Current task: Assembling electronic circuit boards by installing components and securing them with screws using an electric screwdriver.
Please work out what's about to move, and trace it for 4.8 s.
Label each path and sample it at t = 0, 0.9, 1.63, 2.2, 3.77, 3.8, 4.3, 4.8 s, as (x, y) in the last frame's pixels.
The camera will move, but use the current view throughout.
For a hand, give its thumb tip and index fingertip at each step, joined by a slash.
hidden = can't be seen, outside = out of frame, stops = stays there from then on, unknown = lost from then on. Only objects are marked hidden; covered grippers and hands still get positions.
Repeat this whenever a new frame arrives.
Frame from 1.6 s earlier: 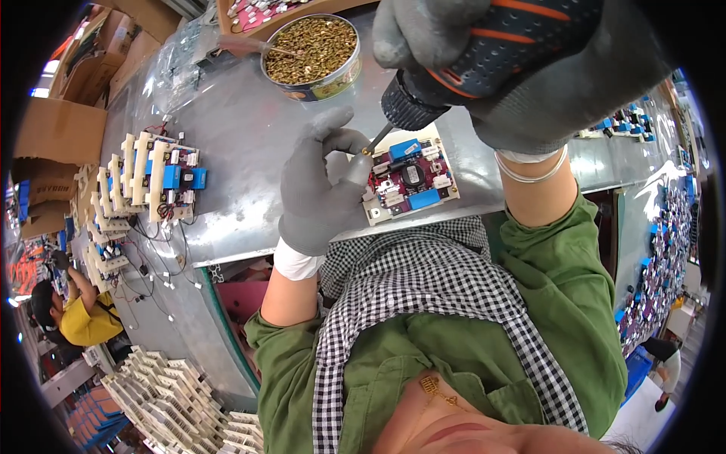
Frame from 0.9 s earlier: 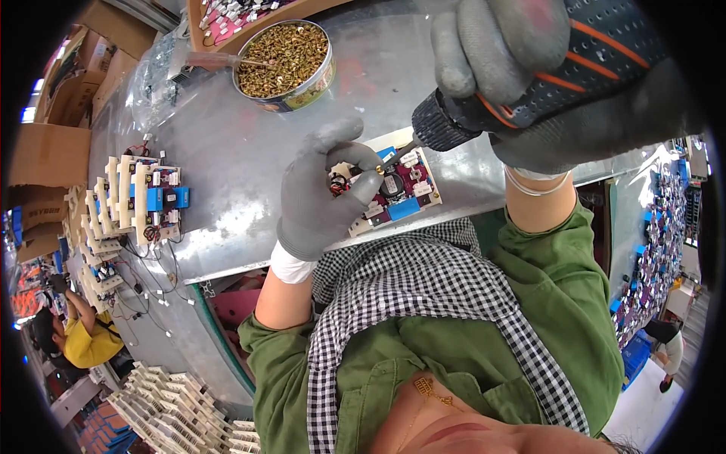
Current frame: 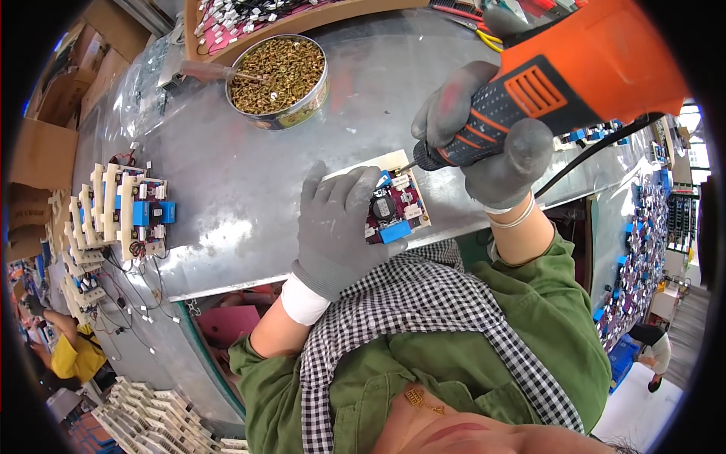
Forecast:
orange and black electric screwdriver: (533, 96) (544, 40) (410, 34) (405, 30) (379, 25) (373, 26) (341, 46) (439, 75)
small brass screw: hidden hidden (302, 179) (300, 171) (265, 197) (263, 198) (221, 231) (293, 212)
left hand: (399, 239)/(376, 168) (260, 84)/(263, 73) (300, 187)/(261, 140) (301, 178)/(262, 136) (293, 179)/(245, 137) (291, 180)/(241, 139) (296, 188)/(249, 145) (372, 259)/(331, 201)
right hand: (524, 122)/(452, 38) (548, 56)/(488, 42) unknown

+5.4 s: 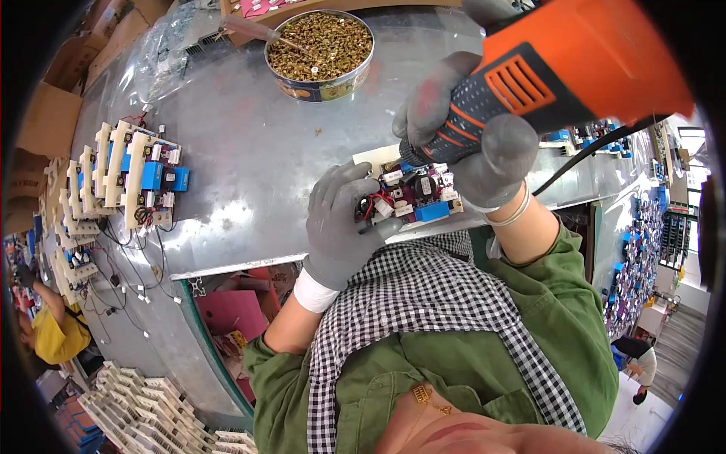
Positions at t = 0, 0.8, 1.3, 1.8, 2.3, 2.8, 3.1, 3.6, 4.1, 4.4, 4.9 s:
orange and black electric screwdriver: (522, 89) (576, 80) (597, 91) (586, 97) (584, 130) (581, 147) (547, 161) (517, 162) (511, 177) (501, 158) (491, 128)
red-handled manual screwdriver: (264, 33) (264, 33) (264, 33) (270, 23) (488, 202) (502, 199) (510, 197) (522, 285) (505, 273) (515, 247) (510, 238)
small brass screw: hidden (359, 163) (390, 174) (493, 140) (537, 172) (542, 190) (500, 212) (473, 208) (480, 214) (470, 208) (466, 189)
left hand: (393, 217)/(374, 183) (372, 176)/(348, 144) (391, 183)/(371, 132) (260, 3)/outside (444, 197)/(454, 148) (457, 188)/(469, 162) (441, 158)/(455, 115) (356, 194)/(300, 145) (367, 191)/(357, 149) (384, 134)/(380, 84) (401, 147)/(396, 109)

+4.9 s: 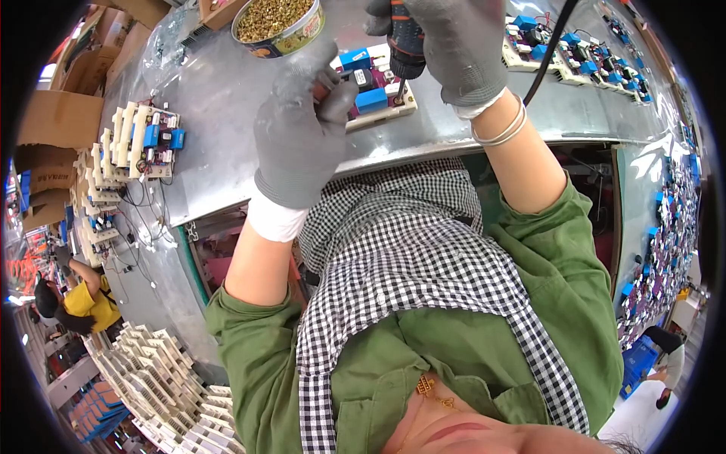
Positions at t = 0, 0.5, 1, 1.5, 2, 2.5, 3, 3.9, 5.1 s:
orange and black electric screwdriver: (406, 28) outside outside hidden hidden hidden hidden hidden (483, 38)
red-handled manual screwdriver: (326, 82) (241, 100) (273, 100) stops
small brass screw: hidden hidden hidden (360, 82) (356, 89) (360, 89) (369, 68) (485, 38) (403, 124)
left hand: (348, 82)/(324, 43) (209, 100)/(209, 97) (280, 32)/(281, 22) (349, 61)/(338, 16) (360, 74)/(325, 8) (359, 76)/outside (363, 75)/outside outside (267, 175)/(277, 168)

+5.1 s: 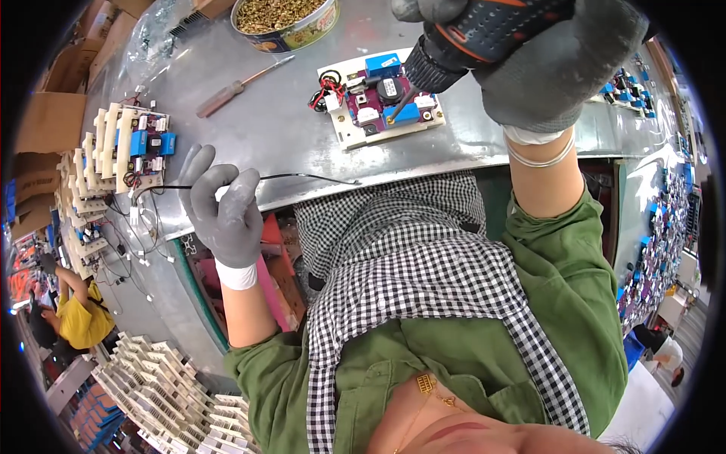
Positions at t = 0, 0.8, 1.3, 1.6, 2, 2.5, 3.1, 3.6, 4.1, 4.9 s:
orange and black electric screwdriver: (499, 23) (460, 48) (499, 26) (538, 13) (515, 17) outside outside outside outside outside
black wire with white connector: (233, 184) (249, 177) (250, 187) (251, 190) (269, 170) (268, 129) stops
small brass screw: (390, 119) (380, 137) (375, 143) (378, 147) (377, 149) (377, 151) stops
left hand: (242, 178)/(252, 172) (260, 169)/(267, 165) (263, 178)/(270, 175) (264, 181)/(273, 177) (370, 165)/(362, 145) (382, 159)/(377, 145) (396, 165)/(330, 108) (399, 172)/(338, 115) (392, 172)/(334, 119) (381, 165)/(327, 116)

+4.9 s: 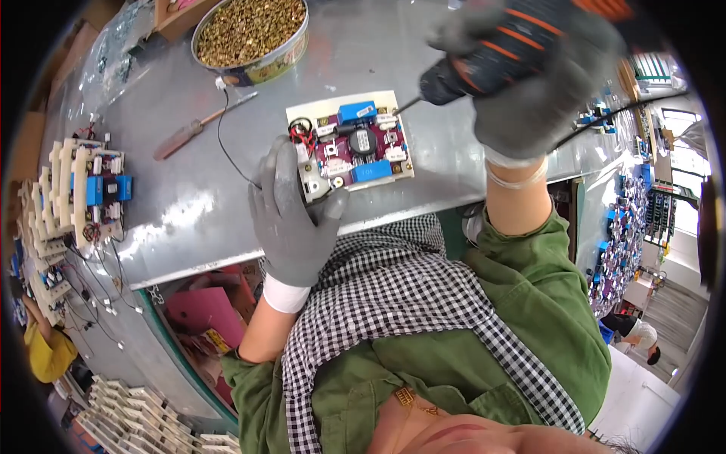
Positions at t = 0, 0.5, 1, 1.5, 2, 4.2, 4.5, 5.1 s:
orange and black electric screwdriver: (539, 28) (590, 110) (628, 184) (564, 48) (562, 27) (498, 50) (492, 10) outside
circuit board on white base: (353, 144) (353, 144) (353, 144) (353, 144) (226, 191) (93, 160) stops
left hand: (342, 190)/(288, 144) (340, 183)/(288, 139) (357, 194)/(311, 146) (294, 166)/(259, 114) (268, 189)/(238, 145) (192, 46)/(192, 35) (244, 64)/(233, 37) (279, 152)/(254, 107)
right hand: (651, 128)/outside (643, 203)/(543, 52) (643, 296)/(625, 28) (637, 41)/outside (570, 36)/(508, 16) outside outside unknown

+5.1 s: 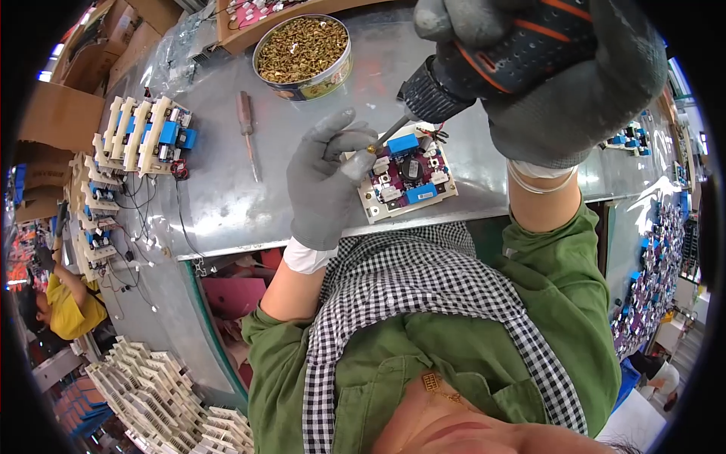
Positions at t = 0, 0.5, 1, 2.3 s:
orange and black electric screwdriver: (533, 40) (560, 26) (540, 48) (565, 14)
small brass screw: (372, 149) (430, 106) (413, 105) hidden
left hand: (368, 156)/(346, 113) (439, 209)/(382, 110) (437, 203)/(394, 119) (306, 69)/(308, 62)

